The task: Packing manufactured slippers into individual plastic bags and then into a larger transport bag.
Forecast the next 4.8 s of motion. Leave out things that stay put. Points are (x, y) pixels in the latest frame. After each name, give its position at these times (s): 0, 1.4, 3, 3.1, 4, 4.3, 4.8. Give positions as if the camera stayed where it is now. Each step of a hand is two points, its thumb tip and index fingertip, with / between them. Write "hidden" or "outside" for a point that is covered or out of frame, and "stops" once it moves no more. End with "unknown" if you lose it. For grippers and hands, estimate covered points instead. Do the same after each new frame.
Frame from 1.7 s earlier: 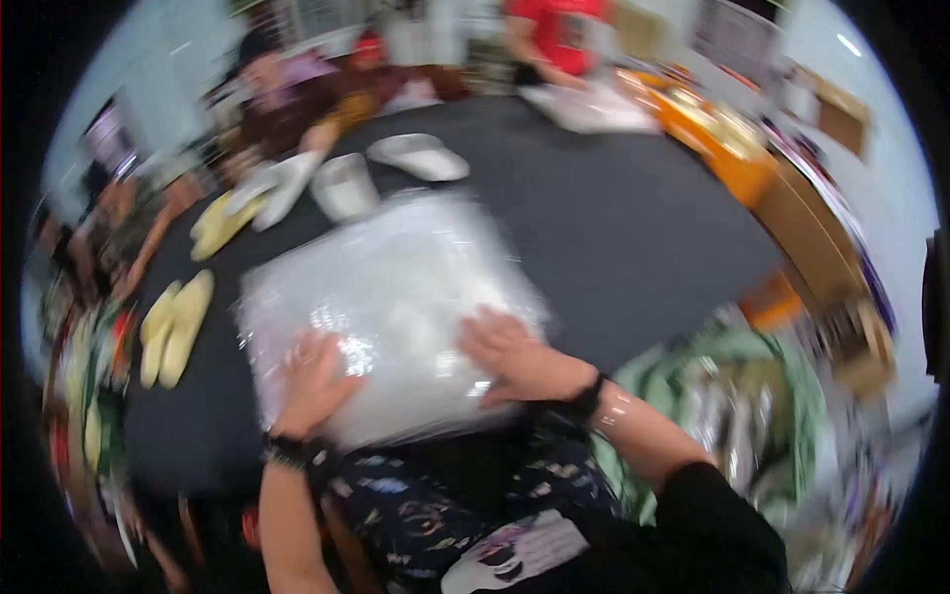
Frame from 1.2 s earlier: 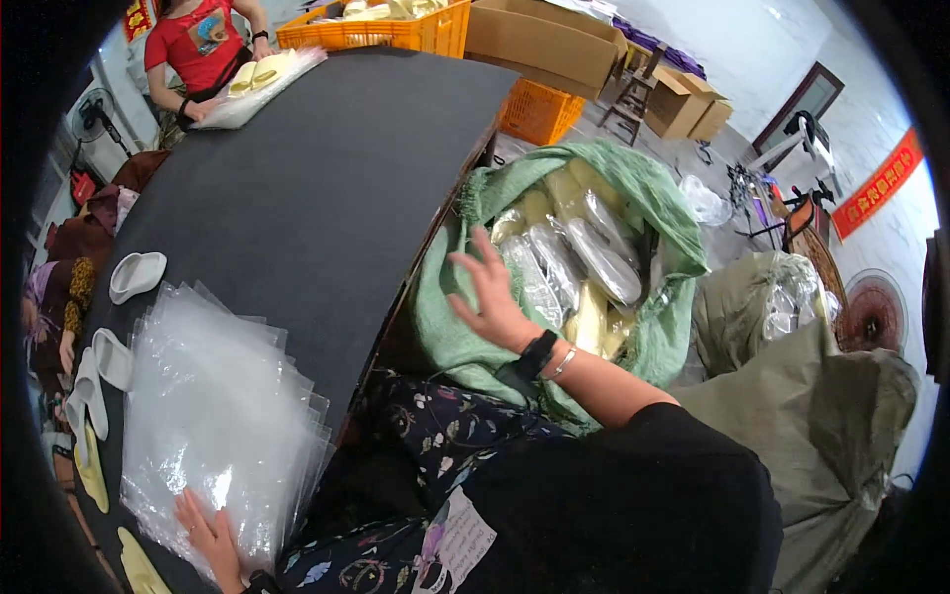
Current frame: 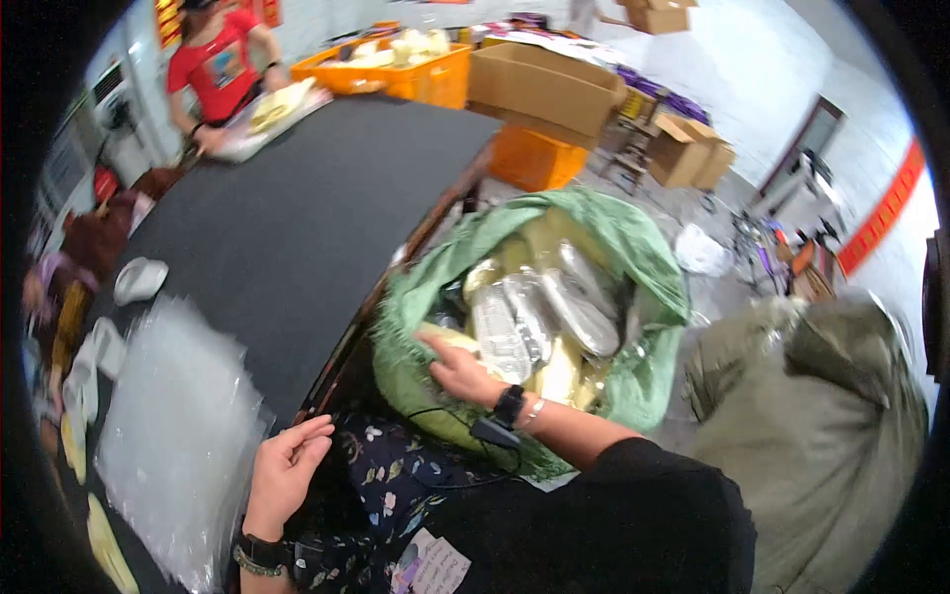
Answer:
green woven sack: (531, 330) (452, 380) (469, 361) (473, 351) (439, 384) (400, 402) (452, 404)
left hand: (323, 444)/(321, 421) (409, 332)/(419, 303) (372, 322)/(391, 312) (397, 304)/(409, 292) (314, 278)/(328, 275) (307, 283)/(323, 279) (300, 281)/(313, 285)
right hand: (432, 367)/(416, 331) (563, 519)/(572, 494) (562, 465)/(560, 451) (510, 438)/(506, 424) (602, 416)/(604, 410) (572, 478)/(579, 457) (577, 477)/(587, 453)

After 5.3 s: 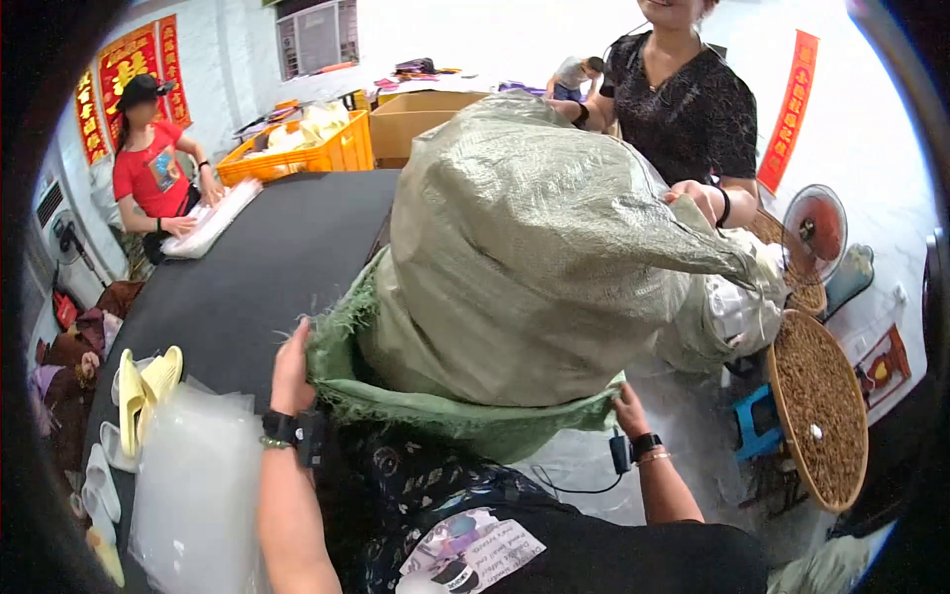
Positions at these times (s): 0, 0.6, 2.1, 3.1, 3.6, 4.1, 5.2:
green woven sack: (445, 401) (435, 397) (434, 392) (437, 400) (440, 408) (438, 409) (456, 424)
left hand: (310, 331)/(316, 328) (275, 297)/(283, 307) (285, 294)/(291, 304) (304, 301)/(307, 315) (288, 300)/(293, 313) (282, 299)/(284, 313) (276, 306)/(284, 309)
right hand: (610, 399)/(606, 386) (615, 360)/(610, 361) (616, 309)/(605, 313) (594, 313)/(588, 324) (603, 298)/(603, 316) (609, 325)/(621, 310) (613, 364)/(612, 371)

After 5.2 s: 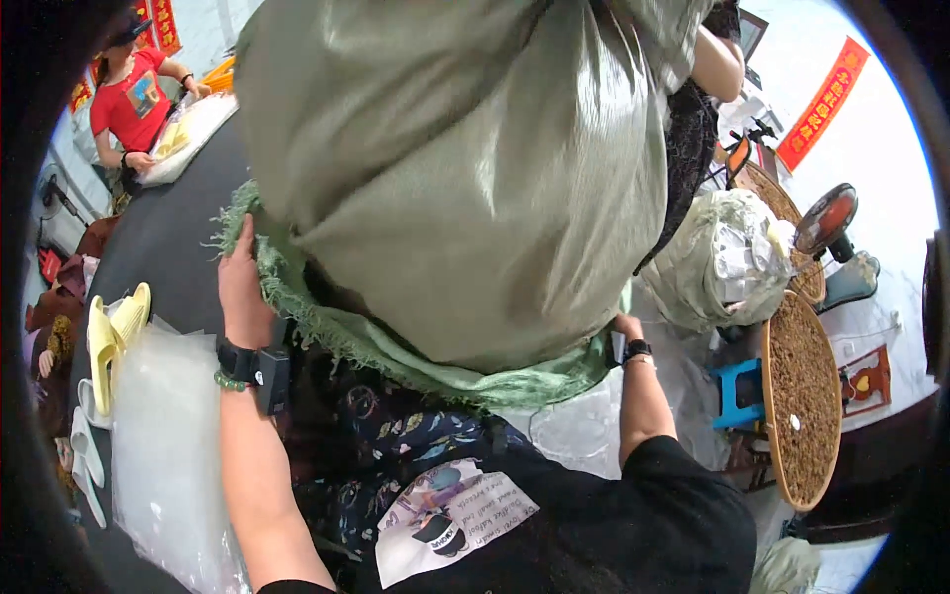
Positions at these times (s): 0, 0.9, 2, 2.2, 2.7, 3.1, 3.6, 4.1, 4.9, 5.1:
green woven sack: (416, 364) (458, 340) (398, 315) (393, 310) (378, 326) (392, 317) (391, 325) (379, 325) (380, 306) (356, 311)
bagged pair of yellow slippers: hidden hidden (444, 165) (441, 160) (240, 168) stops
bagged pair of yellow slippers: hidden hidden hidden hidden (498, 168) (498, 168) (429, 174) (452, 171) (460, 230) (460, 230)
left hand: (221, 234)/(230, 237) (334, 243)/(317, 241) (219, 223)/(246, 217) (223, 226)/(251, 218) (211, 242)/(233, 233) (213, 238)/(238, 229) (199, 267)/(213, 252) (199, 293)/(205, 273) (183, 320)/(197, 296) (179, 336)/(197, 297)
right hand: (576, 307)/(573, 314) (591, 253)/(591, 237) (643, 209)/(655, 185) (576, 186)/(606, 135) (417, 292)/(365, 247) (572, 150)/(593, 115) (445, 238)/(476, 201) (451, 258)/(440, 239) (416, 210)/(405, 164) (385, 217)/(361, 195)

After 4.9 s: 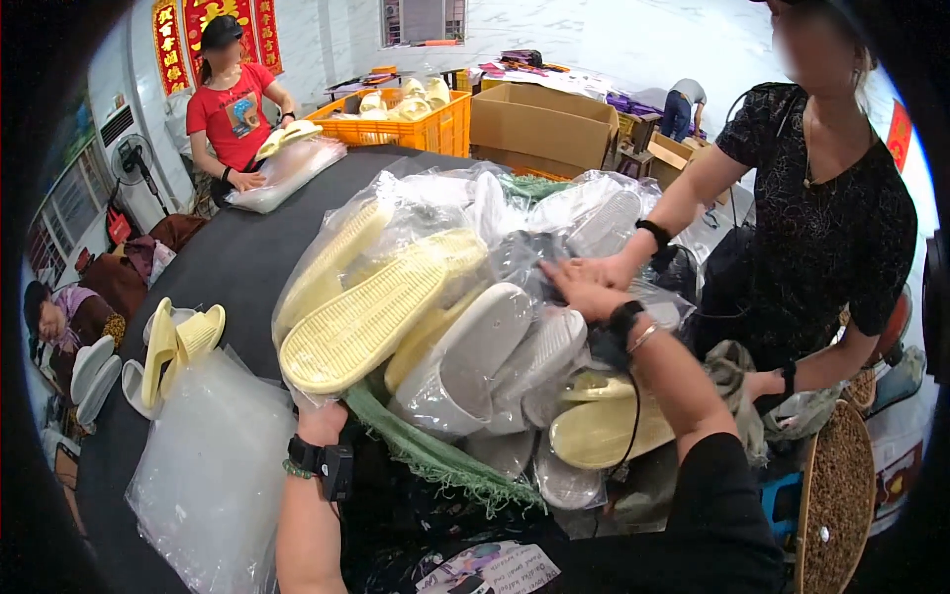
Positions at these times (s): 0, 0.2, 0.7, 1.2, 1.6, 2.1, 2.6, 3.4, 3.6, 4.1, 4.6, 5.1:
green woven sack: (490, 416) (470, 429) (466, 437) (460, 447) (526, 417) (526, 417) (526, 417) (526, 417) (526, 417) (526, 417) (526, 417) (539, 395)
bagged pair of yellow slippers: (364, 297) (364, 297) (364, 297) (364, 297) (330, 358) (280, 346) (271, 309) (281, 328) stops
bagged pair of yellow slippers: (609, 419) (609, 419) (609, 419) (528, 371) (527, 360) (520, 345) (526, 321) (438, 166) (317, 173) (283, 256) stops
bagged pair of yellow slippers: (441, 297) (441, 297) (441, 297) (441, 297) (441, 297) (441, 297) (441, 297) (441, 297) (441, 297) (441, 297) (441, 297) (431, 263)
left hand: (288, 361)/(306, 342) (283, 382)/(309, 351) unknown
right hand: (537, 311)/(531, 260) (505, 310)/(485, 284) (681, 457)/(714, 352) (579, 384)/(603, 309) (586, 366)/(608, 286) (591, 361)/(602, 289) (596, 355)/(592, 291) (527, 169)/(505, 164) (377, 195)/(356, 157) (541, 237)/(526, 202) (456, 283)/(402, 204) (475, 252)/(473, 202)

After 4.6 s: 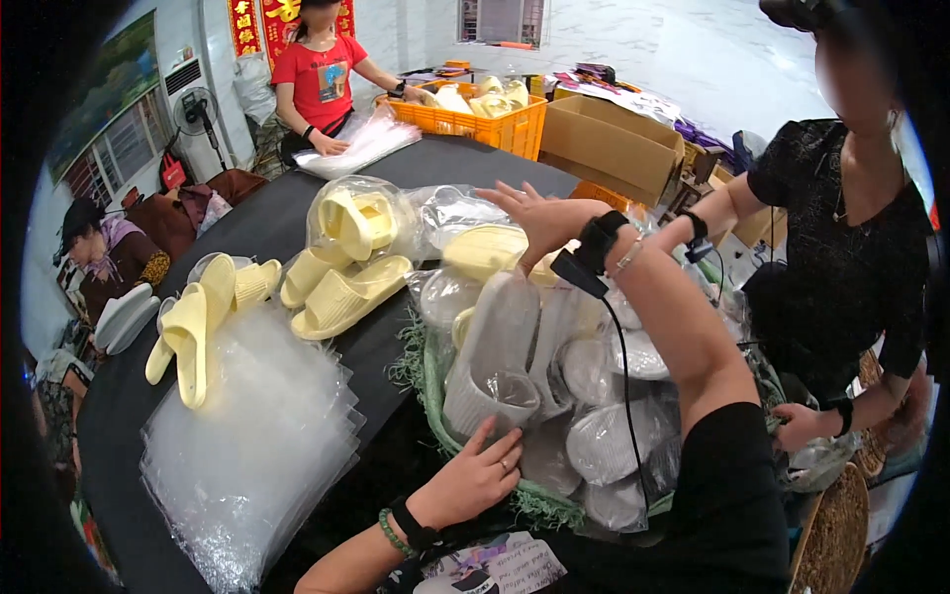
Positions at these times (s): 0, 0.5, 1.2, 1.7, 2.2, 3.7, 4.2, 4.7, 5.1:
green woven sack: (579, 401) (599, 386) (639, 342) (596, 353) (604, 362) (595, 348) (590, 351) (554, 383) (520, 386)
bagged pair of yellow slippers: (493, 252) (501, 254) (501, 205) (429, 105) (364, 177) stops
bagged pair of gray slippers: hidden hidden hidden hidden (691, 308) (691, 308) (691, 308) (582, 233) (617, 198)
left hand: (503, 484)/(508, 473) (494, 472)/(511, 462) (509, 431)/(523, 415) (476, 440)/(491, 422) (471, 439)/(486, 427) (435, 430)/(458, 412) (448, 456)/(471, 434) (466, 457)/(477, 440) (478, 462)/(488, 436)
right hand: (527, 275)/(487, 191) (547, 250)/(550, 203) (564, 225)/(566, 194) (486, 102)/(486, 72) (583, 224)/(567, 191) (752, 332)/(764, 319) (619, 285)/(619, 204) (633, 253)/(623, 224) (677, 200)/(676, 188)

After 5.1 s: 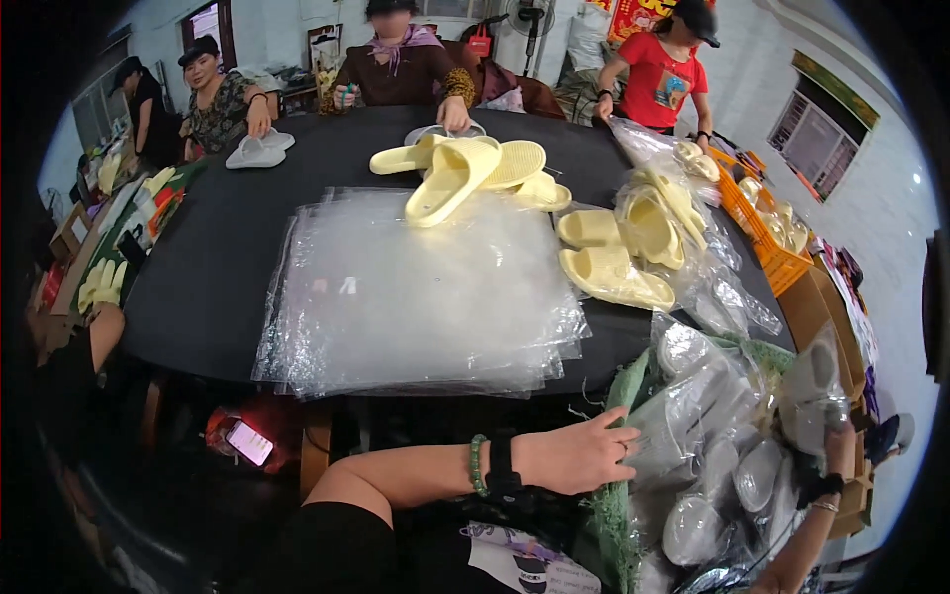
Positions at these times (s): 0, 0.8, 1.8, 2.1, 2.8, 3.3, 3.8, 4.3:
green woven sack: (705, 460) (681, 433) stops
bagged pair of gray slippers: (813, 389) (719, 183) (523, 109) (375, 279) (565, 253) (582, 258) (578, 257) (585, 254)
left hand: (604, 483)/(632, 473) (461, 383)/(471, 341) (413, 348)/(386, 285) (366, 334)/(330, 293) (514, 376)/(482, 311) (514, 424)/(510, 391) (459, 371)/(462, 374) (494, 335)/(451, 314)
right hand: (834, 427)/(840, 418) (767, 231)/(768, 211) (663, 90)/(647, 100) (514, 254)/(513, 248) (675, 195)/(665, 196) (698, 227)/(695, 235) (683, 226)/(680, 223) (678, 234)/(676, 230)

